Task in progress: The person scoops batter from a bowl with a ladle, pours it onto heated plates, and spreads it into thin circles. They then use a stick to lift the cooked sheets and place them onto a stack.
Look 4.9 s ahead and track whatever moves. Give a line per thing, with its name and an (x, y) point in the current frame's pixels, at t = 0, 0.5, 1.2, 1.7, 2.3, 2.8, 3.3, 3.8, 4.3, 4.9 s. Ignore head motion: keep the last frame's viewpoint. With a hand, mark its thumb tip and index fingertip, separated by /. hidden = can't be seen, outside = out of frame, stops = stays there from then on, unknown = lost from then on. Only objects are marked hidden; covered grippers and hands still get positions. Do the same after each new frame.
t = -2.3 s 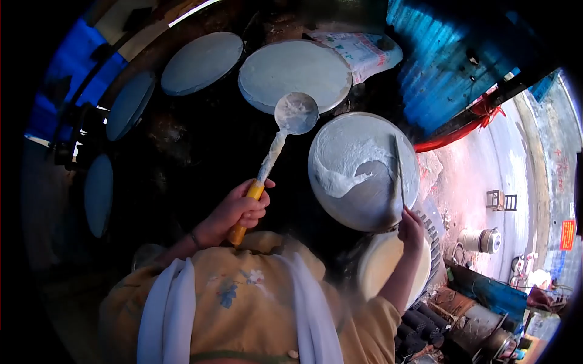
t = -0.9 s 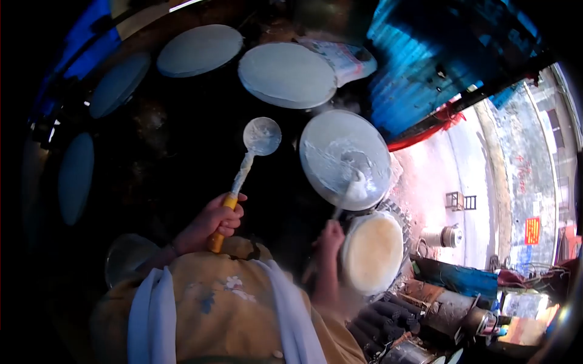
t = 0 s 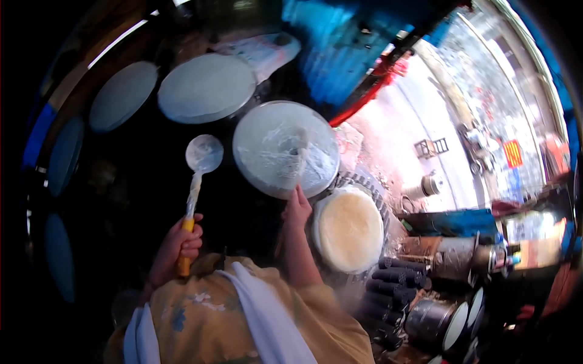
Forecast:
metal ladle with yellow handle: (194, 194) (187, 194) (262, 154) (250, 174) (224, 137) (181, 124) (122, 142) (84, 143) hidden (160, 334)
flat wooden spreading stick: (297, 187) (308, 184) (303, 207) (286, 191) (289, 157) (328, 166) (210, 141) (201, 137) (194, 106) (97, 208)
left hand: (194, 230)/(200, 218) (188, 237)/(193, 221) (267, 185)/(267, 173) (263, 201)/(260, 197) (230, 146)/(225, 152) (192, 131)/(187, 135) (128, 150)/(129, 153) (87, 152)/(91, 147) (38, 242)/(37, 235) (160, 322)/(161, 328)
right hand: (294, 190)/(294, 186) (306, 198)/(304, 197) (292, 223)/(290, 218) (280, 204)/(274, 205) (282, 181)/(284, 169) (321, 171)/(325, 166) (206, 149)/(210, 145) (199, 143)/(203, 139) (206, 116)/(204, 107) (104, 213)/(104, 206)

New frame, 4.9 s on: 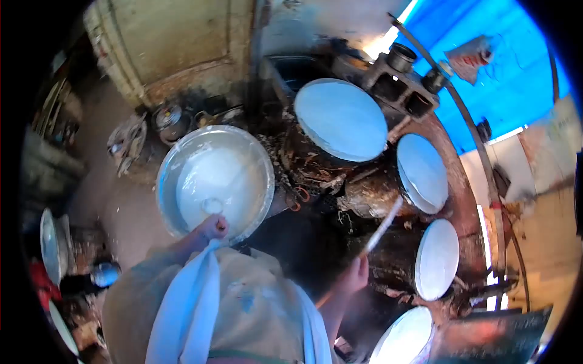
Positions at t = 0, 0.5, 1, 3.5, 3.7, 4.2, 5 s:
metal ladle with yellow handle: (214, 221) (212, 214) (239, 205) hidden hidden hidden (223, 213)
flat wooden spreading stick: (367, 249) (384, 236) (426, 203) outside outside (223, 351) (300, 262)
thin round cooked sheet: (424, 172) (424, 172) (424, 169) outside outside outside hidden
left hand: (226, 232)/(220, 231) (217, 211)/(211, 214) (244, 213)/(242, 215) (277, 217)/(273, 216) (281, 230)/(277, 228) (249, 233)/(249, 229) (214, 229)/(216, 223)
right hand: (358, 261)/(364, 256) (381, 229)/(377, 234) (425, 193)/(424, 196) outside outside outside (293, 276)/(296, 271)

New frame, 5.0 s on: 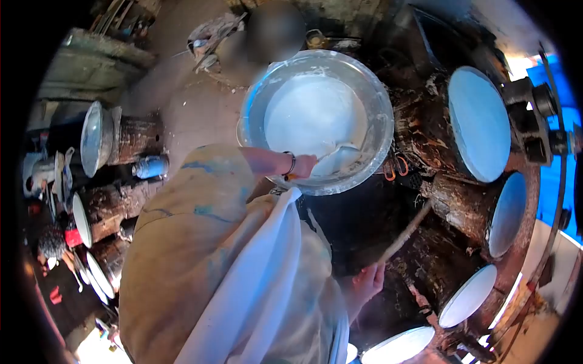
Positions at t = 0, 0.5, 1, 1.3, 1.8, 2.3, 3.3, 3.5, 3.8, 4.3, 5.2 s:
metal ladle with yellow handle: (323, 158) (336, 184) (304, 133) (286, 118) (430, 147) (523, 258) (527, 205) (521, 195) (521, 194) (520, 173) (531, 195)
flat wooden spreading stick: (387, 255) (357, 219) (392, 177) (390, 160) (430, 173) (495, 262) (507, 235) (502, 245) (507, 245) (513, 235) (503, 242)
left hand: (307, 172)/(310, 165) (322, 206)/(330, 203) (290, 174)/(302, 159) (280, 169)/(290, 152) (405, 179)/(415, 168) (513, 266)/(515, 260) (516, 211)/(521, 204) (511, 209)/(513, 195) (513, 209)/(512, 192) (510, 197)/(509, 181) (519, 223)/(521, 204)
right hand: (374, 266)/(378, 260) (354, 236)/(356, 225) (378, 228)/(386, 209) (381, 198)/(384, 181) (417, 204)/(430, 194) (488, 264)/(490, 262) (504, 239)/(504, 236) (503, 239)/(503, 238) (506, 242)/(505, 241) (509, 242)/(508, 239) (502, 256)/(499, 253)

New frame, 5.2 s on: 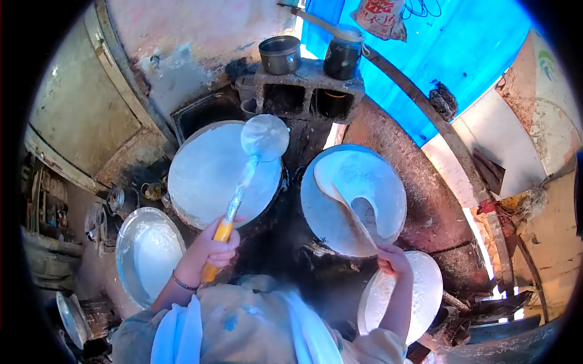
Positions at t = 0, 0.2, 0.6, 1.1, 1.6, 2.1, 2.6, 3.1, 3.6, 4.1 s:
metal ladle with yellow handle: (238, 196) (249, 194) (249, 196) (254, 205) (237, 218) (173, 229) (163, 228) (193, 229) (217, 238) (263, 216)
flat wooden spreading stick: (366, 232) (374, 206) (374, 203) (353, 208) (343, 229) (295, 235) (314, 255) (352, 279) (338, 258) (346, 258)
left hand: (229, 247)/(242, 217) (238, 244)/(250, 213) (241, 245)/(254, 217) (247, 251)/(257, 222) (228, 258)/(242, 233) (170, 268)/(181, 245) (159, 266)/(171, 244) (183, 266)/(197, 242) (202, 275)/(219, 252) (238, 250)/(265, 230)
right hand: (380, 246)/(376, 244) (379, 220)/(377, 220) (378, 221)/(376, 221) (369, 226)/(368, 223) (356, 250)/(354, 243) (292, 236)/(290, 239) (309, 256)/(305, 260) (354, 273)/(346, 276) (347, 250)/(344, 245) (354, 252)/(346, 256)

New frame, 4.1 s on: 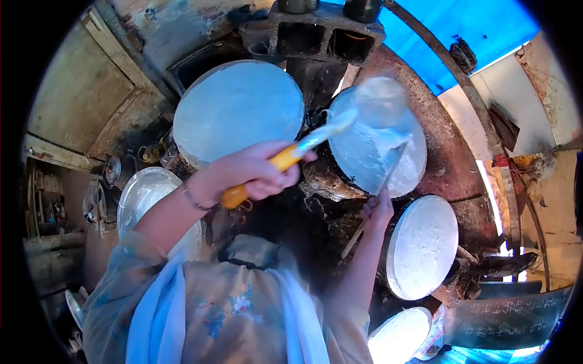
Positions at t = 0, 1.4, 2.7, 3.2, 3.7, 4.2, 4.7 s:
metal ladle with yellow handle: (314, 141) (334, 128) (349, 118) (199, 181) (212, 185) (348, 242) (378, 306)
flat wooden spreading stick: (378, 197) (389, 164) (382, 160) (400, 196) (358, 216) (375, 324) (434, 311)
thin round cooked sheet: (400, 337) (400, 337) (400, 337) (400, 337) (400, 337) (400, 337) (397, 350)
left hand: (286, 182)/(311, 159) (336, 150)/(344, 150) (342, 129)/(354, 134) (196, 217)/(206, 210) (196, 207)/(211, 203) (314, 261)/(330, 260) (355, 317)/(364, 317)
right hand: (386, 191)/(377, 196) (377, 182)/(374, 168) (384, 164)/(392, 155) (393, 185)/(395, 184) (361, 203)/(364, 199) (376, 319)/(374, 317) (423, 325)/(427, 320)

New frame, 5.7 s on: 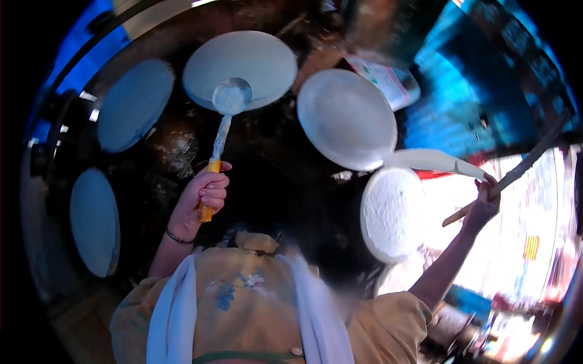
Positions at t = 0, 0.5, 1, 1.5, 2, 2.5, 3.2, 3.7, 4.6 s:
metal ladle with yellow handle: (220, 146) (314, 170) (343, 203) (172, 239) (199, 231) (229, 246) (194, 308) (199, 324) (349, 73)
flat wooden spreading stick: (506, 180) (397, 313) (384, 322) (399, 230) (276, 158) (249, 208) (196, 231) (195, 243) (358, 101)
thin round cooked sheet: (435, 163) (412, 277) (385, 284) (408, 236) stops
left hand: (221, 173)/(228, 167) (297, 188)/(312, 188) (322, 219)/(337, 218) (190, 262)/(192, 252) (219, 230)/(219, 232) (240, 247)/(241, 242) (208, 311)/(202, 303) (211, 323)/(206, 315) (351, 106)/(347, 97)
right hand: (484, 183)/(485, 175) (391, 305)/(395, 302) (371, 322)/(371, 322) (371, 237)/(373, 232) (295, 175)/(288, 163) (261, 205)/(253, 204) (225, 230)/(212, 226) (217, 240)/(207, 237) (357, 127)/(361, 116)

